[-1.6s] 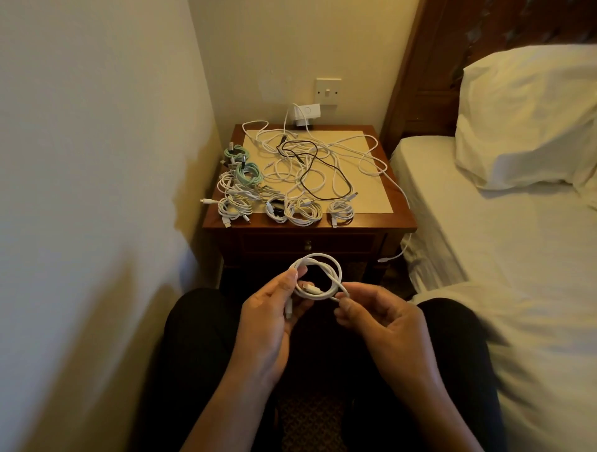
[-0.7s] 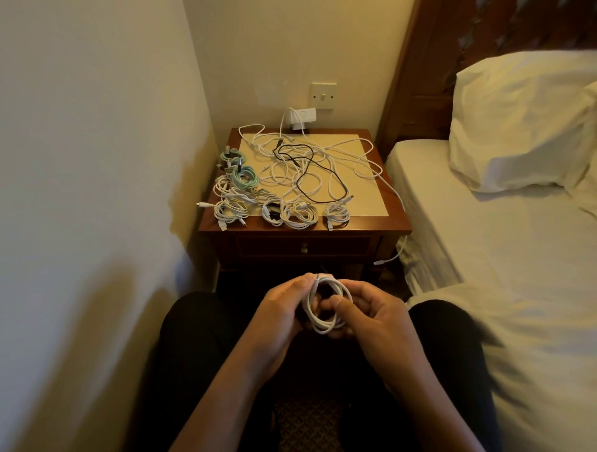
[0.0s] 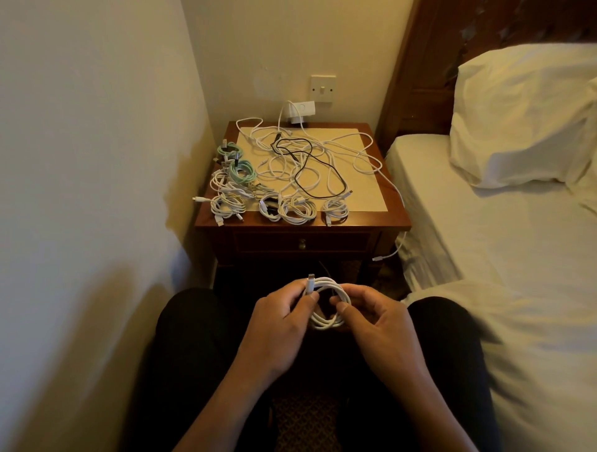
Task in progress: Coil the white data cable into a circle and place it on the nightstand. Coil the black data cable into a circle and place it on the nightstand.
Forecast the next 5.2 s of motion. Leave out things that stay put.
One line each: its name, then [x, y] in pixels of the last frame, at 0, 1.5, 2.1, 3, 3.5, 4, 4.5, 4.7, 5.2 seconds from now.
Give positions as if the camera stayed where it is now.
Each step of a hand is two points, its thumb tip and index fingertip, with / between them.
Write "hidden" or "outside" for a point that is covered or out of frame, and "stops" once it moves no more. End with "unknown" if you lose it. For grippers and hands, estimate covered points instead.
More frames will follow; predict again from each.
white data cable: [326, 303] [337, 264] [374, 202] stops
black data cable: [308, 166] [308, 166] [308, 166] [306, 162] [312, 153] [342, 1] outside [516, 96] outside
left hand: [315, 289]/[327, 283] [313, 254]/[318, 250] [316, 217]/[320, 213] [280, 162]/[286, 158] [270, 139]/[274, 136] outside outside outside [344, 98]/[339, 127]
right hand: [340, 304]/[334, 285] [352, 263]/[350, 251] [382, 196]/[384, 195] [310, 152]/[309, 148] [316, 127]/[313, 123] outside outside [485, 139]/[476, 61] outside

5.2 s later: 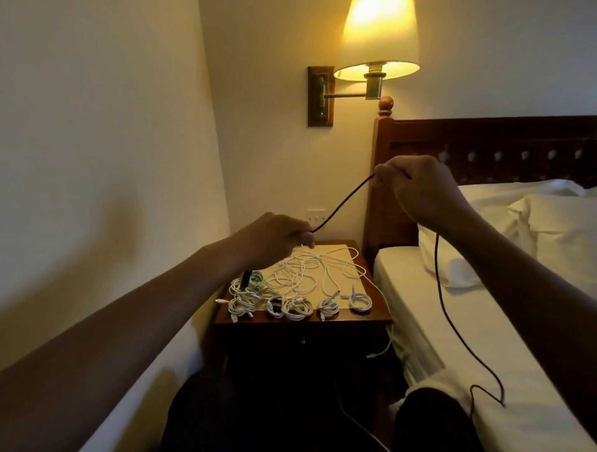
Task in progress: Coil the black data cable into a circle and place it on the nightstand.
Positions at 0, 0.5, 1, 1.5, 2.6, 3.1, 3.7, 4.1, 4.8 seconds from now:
black data cable: [436, 244] [334, 251] [300, 271] [274, 285] [289, 310] [230, 279] [289, 319] [270, 312] [279, 306]
left hand: [309, 235]/[309, 248] [295, 219]/[296, 252] [286, 303]/[279, 326] [272, 251]/[285, 256] [275, 317]/[286, 341] [196, 276]/[201, 278] [271, 312]/[284, 324] [252, 289]/[269, 284] [275, 299]/[287, 300]
right hand: [379, 168]/[371, 181] [324, 295]/[310, 270] [315, 251]/[318, 253] [281, 325]/[273, 330] [312, 291]/[314, 300] [354, 322]/[350, 333] [313, 375]/[309, 331] [303, 362]/[288, 365] [310, 329]/[306, 337]

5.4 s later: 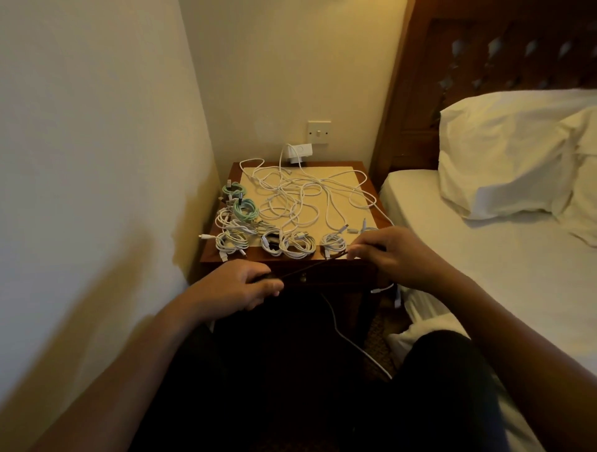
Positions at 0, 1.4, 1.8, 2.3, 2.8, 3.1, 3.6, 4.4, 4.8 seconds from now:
black data cable: [289, 274] [291, 276] [284, 270] [306, 252] [309, 264] [306, 271] [304, 277] [312, 304] [312, 293]
left hand: [280, 278]/[277, 294] [295, 262]/[290, 281] [274, 265]/[288, 274] [285, 251]/[302, 254] [293, 261]/[311, 264] [288, 268]/[305, 273] [291, 272]/[307, 276] [301, 299]/[318, 314] [306, 284]/[315, 297]
right hand: [353, 248]/[345, 255] [307, 272]/[297, 262] [323, 258]/[314, 268] [341, 268]/[332, 262] [322, 269]/[300, 271] [327, 282]/[319, 276] [334, 290]/[322, 277] [331, 269]/[329, 260] [323, 306]/[315, 291]

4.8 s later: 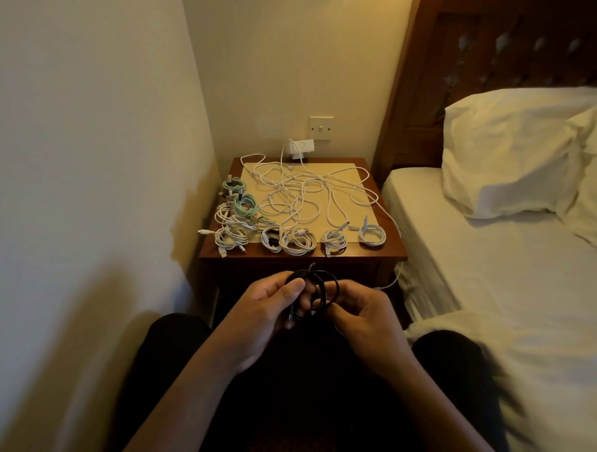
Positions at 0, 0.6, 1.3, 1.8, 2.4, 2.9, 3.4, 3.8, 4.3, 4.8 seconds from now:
black data cable: [311, 291] [315, 304] [321, 308] [315, 296] [321, 294] [321, 295] [324, 299] [324, 289] [322, 262] [308, 220]
left hand: [305, 281]/[315, 294] [314, 305]/[325, 305] [311, 302]/[318, 295] [302, 294]/[305, 281] [311, 292]/[325, 276] [310, 298]/[319, 274] [313, 302]/[306, 283] [313, 301]/[324, 297] [315, 267]/[319, 262] [301, 224]/[302, 213]
right hand: [322, 304]/[314, 289] [322, 309]/[320, 295] [307, 322]/[312, 325] [334, 312]/[326, 291] [319, 304]/[327, 282] [339, 294]/[328, 285] [338, 299]/[336, 284] [337, 293]/[335, 277] [331, 266]/[331, 247] [316, 220]/[313, 207]

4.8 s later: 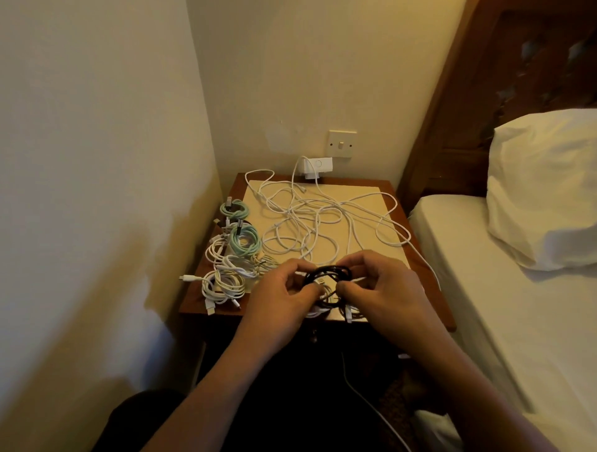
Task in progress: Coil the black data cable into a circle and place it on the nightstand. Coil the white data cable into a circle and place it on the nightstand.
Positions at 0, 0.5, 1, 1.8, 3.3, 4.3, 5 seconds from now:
black data cable: [327, 284] [336, 276] [330, 272] stops
white data cable: [297, 230] [297, 230] [293, 232] [326, 165] [375, 84] [476, 68] [402, 142]
left hand: [317, 285]/[319, 271] [282, 198]/[283, 197] [260, 204]/[247, 199] [276, 198]/[261, 173] [349, 6]/outside [374, 103]/[370, 64] [272, 64]/[256, 25]
right hand: [339, 285]/[335, 266] [345, 265]/[334, 254] [266, 227]/[271, 215] [337, 127]/[335, 120] [451, 51]/[447, 67] outside [521, 191]/[503, 210]

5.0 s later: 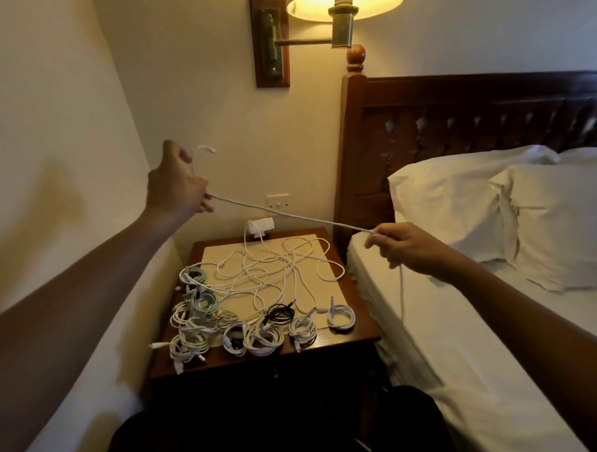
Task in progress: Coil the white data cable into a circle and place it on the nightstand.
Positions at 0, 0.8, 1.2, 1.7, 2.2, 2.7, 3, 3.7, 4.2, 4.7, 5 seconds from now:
white data cable: [294, 216] [275, 278] [303, 325] [279, 378] [296, 434] [235, 375] [246, 415] [240, 401] [207, 354] [234, 339] [244, 331]
left hand: [202, 181]/[187, 162] [240, 336]/[237, 342] [204, 312]/[220, 333] outside [250, 409]/[263, 441] [172, 328]/[202, 315] [254, 392]/[272, 394] [249, 381]/[268, 381] [88, 374]/[113, 386] [102, 294]/[123, 289] [121, 272]/[139, 267]
right hand: [371, 235]/[365, 247] [290, 265]/[274, 288] [282, 383]/[274, 334] [337, 316]/[335, 328] [289, 442]/[278, 369] [275, 432]/[264, 424] [249, 422]/[245, 432] [225, 437]/[232, 450] [348, 331]/[346, 347] [367, 373]/[368, 398] [377, 394]/[361, 397]

